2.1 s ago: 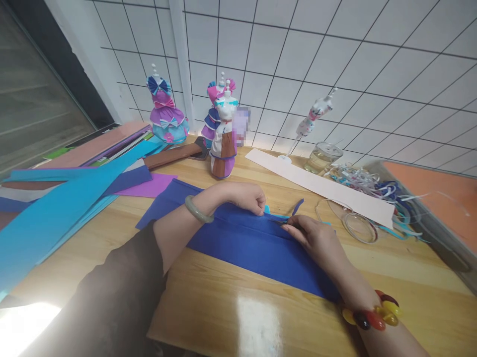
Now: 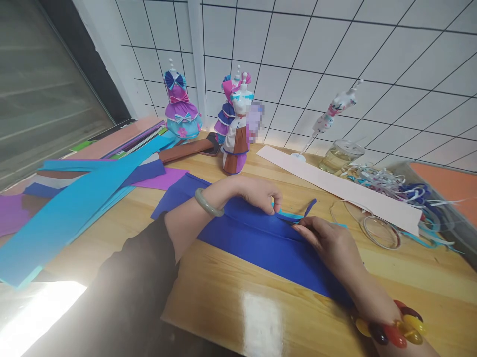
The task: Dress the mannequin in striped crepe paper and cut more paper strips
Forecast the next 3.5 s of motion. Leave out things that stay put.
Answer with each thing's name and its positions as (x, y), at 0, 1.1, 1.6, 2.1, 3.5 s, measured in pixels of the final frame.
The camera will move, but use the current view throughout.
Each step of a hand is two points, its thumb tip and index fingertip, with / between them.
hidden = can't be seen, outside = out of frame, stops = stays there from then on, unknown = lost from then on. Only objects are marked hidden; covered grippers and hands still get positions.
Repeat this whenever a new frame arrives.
narrow dark blue paper strip: (304, 215) (293, 213) (284, 210) stops
small light blue paper strip: (287, 214) (269, 205) stops
left hand: (271, 215)/(276, 214) (253, 209)/(257, 206) (256, 209)/(259, 207) (267, 205)/(259, 208) (262, 205)/(258, 207)
right hand: (296, 230)/(299, 229) (291, 223)/(296, 224) (285, 216)/(289, 219) (281, 216)/(284, 216) (278, 214)/(284, 210)

